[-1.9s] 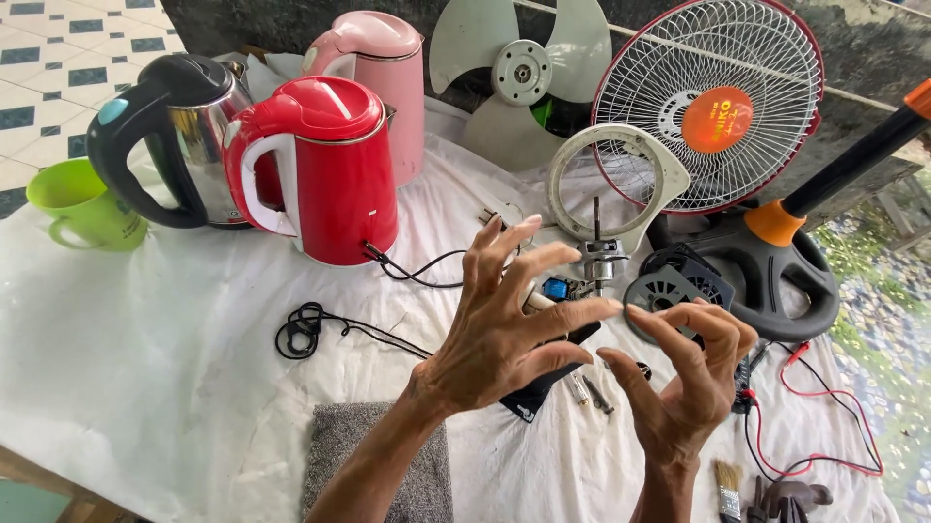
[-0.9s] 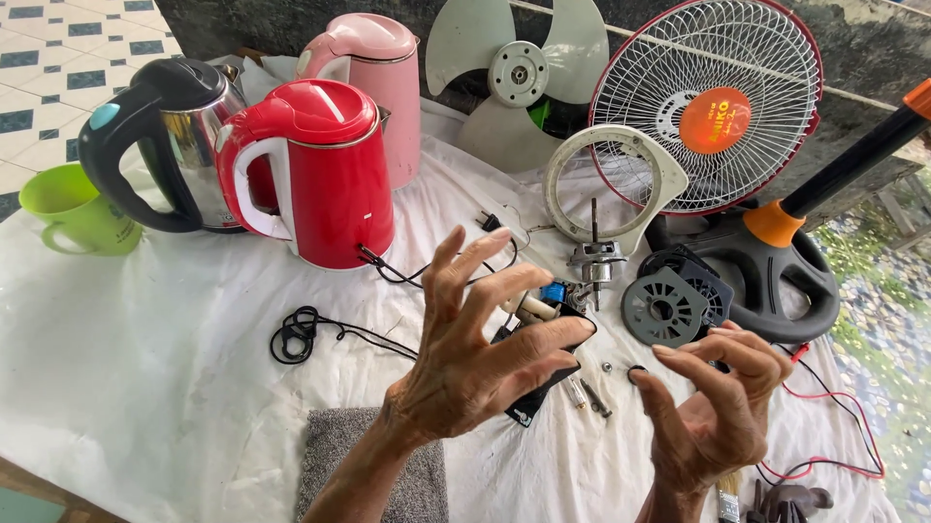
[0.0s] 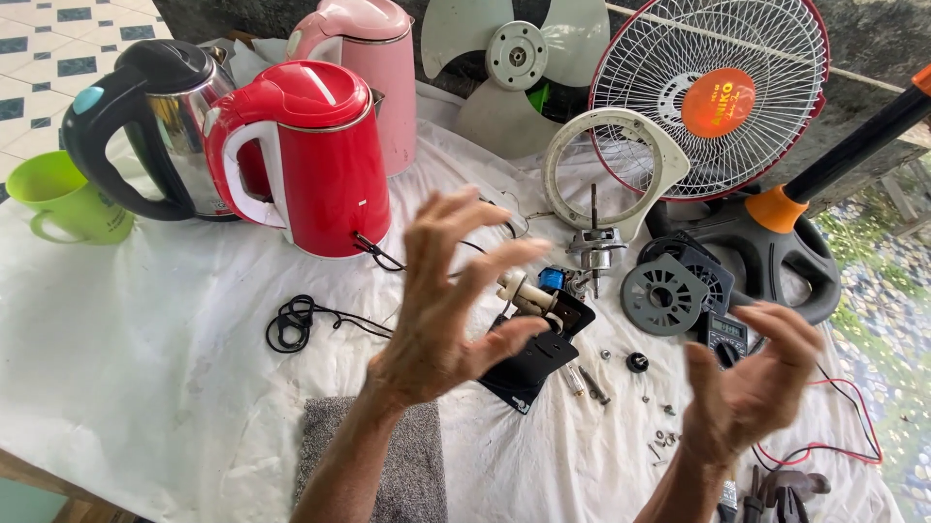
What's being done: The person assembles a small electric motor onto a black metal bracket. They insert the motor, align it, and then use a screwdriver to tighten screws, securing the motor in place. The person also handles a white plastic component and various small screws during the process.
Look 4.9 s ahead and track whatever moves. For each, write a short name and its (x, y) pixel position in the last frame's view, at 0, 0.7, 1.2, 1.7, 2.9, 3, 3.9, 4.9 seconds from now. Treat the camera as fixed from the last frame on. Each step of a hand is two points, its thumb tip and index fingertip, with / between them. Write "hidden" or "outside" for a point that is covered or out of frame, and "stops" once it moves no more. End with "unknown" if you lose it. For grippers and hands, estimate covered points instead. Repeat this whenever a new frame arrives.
left hand: (547, 325)/(537, 247) (519, 305)/(520, 313) (608, 357)/(607, 332) (543, 356)/(560, 297) (533, 342)/(543, 308) (531, 339)/(539, 305) (523, 339)/(539, 271) (539, 332)/(540, 304)
right hand: (697, 343)/(751, 321) (685, 334)/(700, 346) (601, 370)/(617, 349) (697, 346)/(704, 344) (624, 375)/(629, 375) (620, 382)/(626, 380) (557, 347)/(568, 305) (563, 345)/(569, 321)

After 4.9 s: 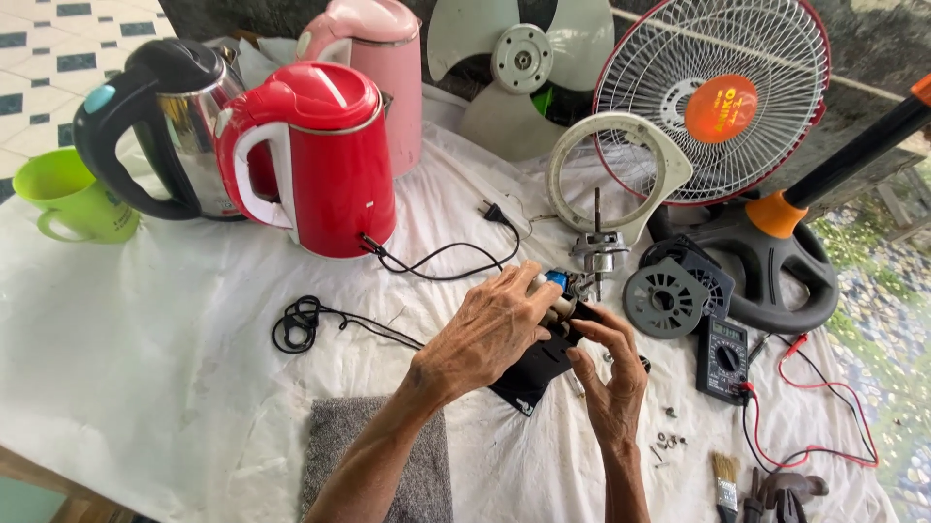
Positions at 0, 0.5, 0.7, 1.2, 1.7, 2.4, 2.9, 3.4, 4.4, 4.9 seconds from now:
left hand: (549, 334)/(550, 307) (546, 335)/(548, 304) (546, 336)/(548, 304) (549, 333)/(552, 296) (548, 334)/(551, 298) (550, 335)/(553, 304) (550, 333)/(552, 299) (548, 336)/(553, 296) (560, 282)/(552, 228) (507, 298)/(488, 265)
right hand: (572, 348)/(577, 324) (574, 349)/(586, 314) (574, 348)/(588, 312) (574, 349)/(594, 310) (575, 349)/(594, 311) (576, 351)/(602, 309) stops

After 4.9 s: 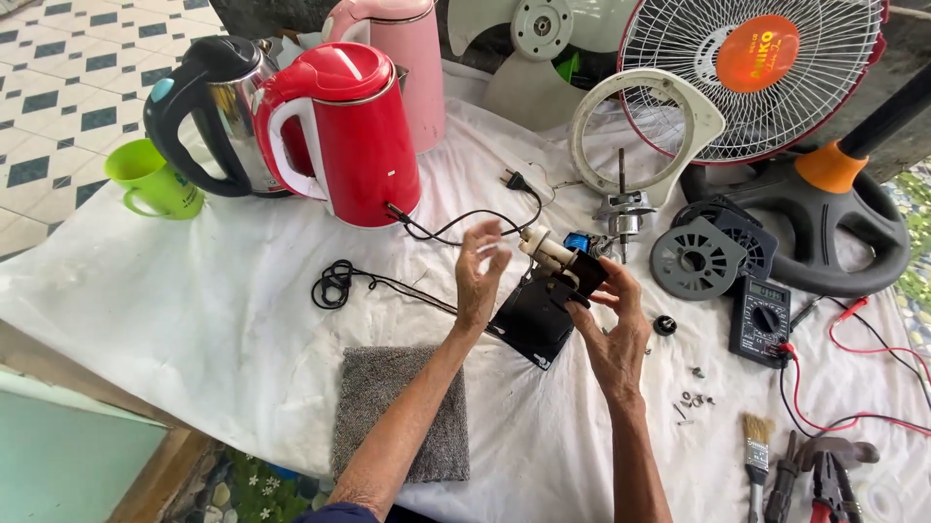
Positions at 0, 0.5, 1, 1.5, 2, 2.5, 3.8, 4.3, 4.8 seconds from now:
long metal bolt: hidden hidden hidden hidden (611, 336) (615, 335) (554, 316) (554, 315) (549, 311)
left hand: (512, 247)/(498, 220) (528, 291)/(541, 262) (535, 310)/(540, 267) (540, 299)/(545, 260) (540, 292)/(546, 259) stops
right hand: (563, 302)/(607, 259) (573, 299)/(605, 260) (572, 304)/(615, 256) (558, 307)/(608, 270) (663, 311)/(682, 293) (610, 338)/(616, 330) (558, 324)/(549, 312) (557, 325)/(550, 310) (536, 328)/(558, 319)

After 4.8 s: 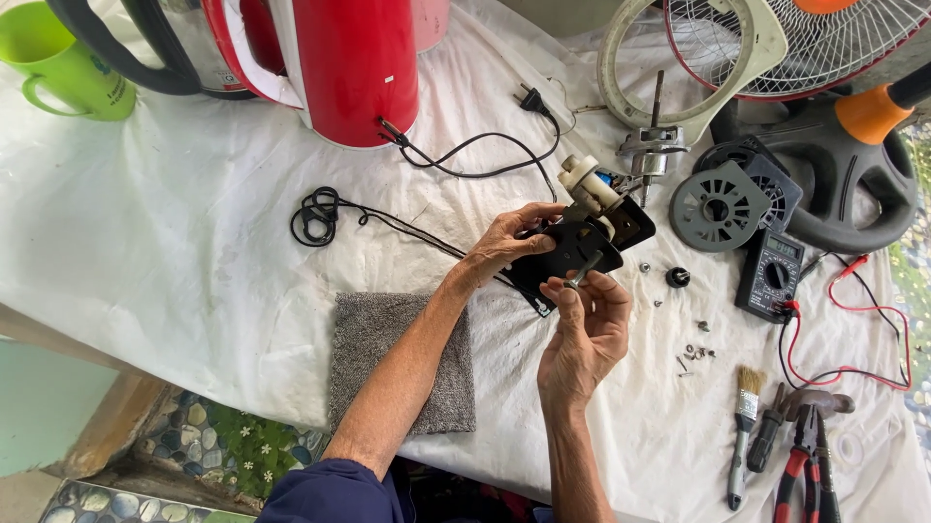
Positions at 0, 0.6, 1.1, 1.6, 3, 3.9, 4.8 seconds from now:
long metal bolt: (583, 270) (586, 269) (589, 265) (595, 260) (617, 232) (620, 228) (607, 239)
left hand: (564, 242)/(570, 201) (564, 243)/(570, 204) (564, 243)/(571, 205) (564, 240)/(570, 202) (565, 240)/(572, 201) (564, 230)/(574, 201) (550, 220)/(572, 210)
right hand: (567, 289)/(591, 278) (571, 275)/(586, 280) (575, 271)/(628, 249) (579, 264)/(623, 252) (624, 269)/(664, 196) (630, 229)/(625, 207) (613, 242)/(616, 231)

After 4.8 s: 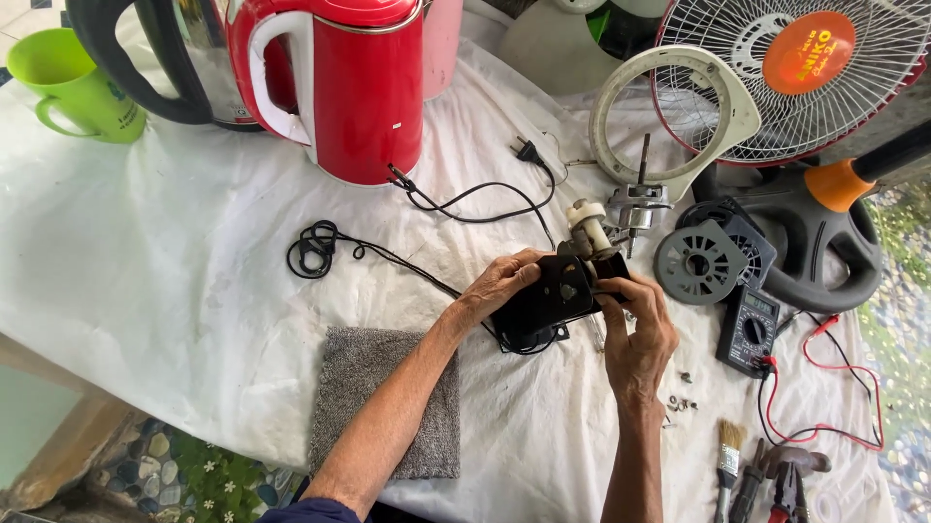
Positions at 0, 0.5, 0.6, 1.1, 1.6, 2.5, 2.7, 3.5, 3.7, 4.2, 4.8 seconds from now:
black metal bracket with white plastic pivot: (556, 293) (559, 293) (560, 292) (563, 292) (562, 294) (562, 296) (562, 295) (566, 301) (568, 301) (568, 303) (577, 307)
left hand: (543, 266)/(564, 258) (549, 299)/(566, 251) (546, 299)/(567, 248) (557, 298)/(571, 250) (570, 295)/(574, 246) (563, 296)/(569, 248) (565, 295)/(568, 240) (566, 289)/(573, 252) (562, 295)/(573, 251) (582, 311)/(568, 263) (580, 309)/(575, 275)
right hand: (604, 292)/(607, 282) (598, 296)/(617, 270) (603, 298)/(633, 263) (605, 304)/(610, 282) (605, 307)/(608, 288) (601, 311)/(619, 285) (605, 310)/(618, 285) (601, 315)/(590, 312) (602, 317)/(594, 319) (604, 307)/(582, 298) (545, 352)/(553, 309)

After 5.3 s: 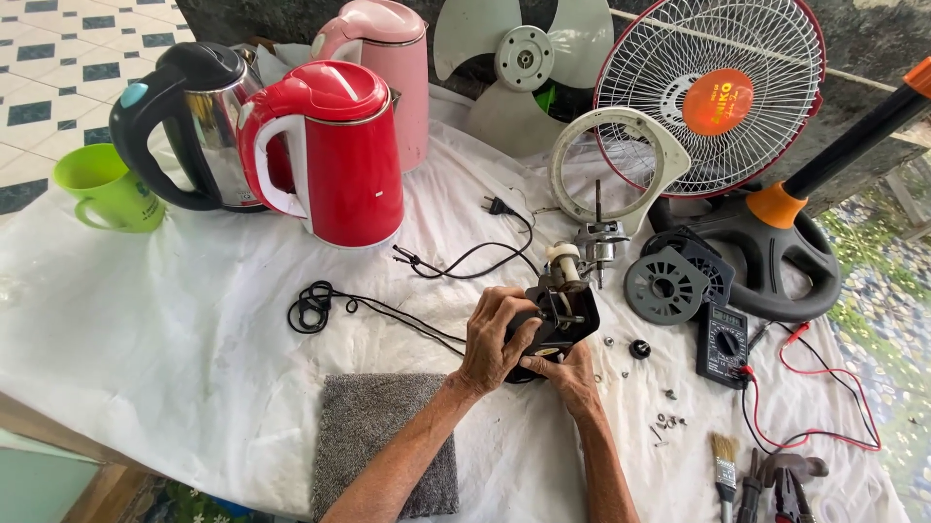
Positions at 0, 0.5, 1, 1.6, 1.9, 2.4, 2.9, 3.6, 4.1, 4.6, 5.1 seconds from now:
right hand: (517, 360)/(540, 313) (516, 360)/(543, 315) (540, 368)/(564, 316) (573, 344)/(571, 298) (559, 347)/(569, 296) (579, 339)/(579, 293) (583, 331)/(582, 290) (585, 334)/(582, 294) (614, 336)/(603, 295) (585, 284)/(577, 242) (588, 291)/(594, 242)

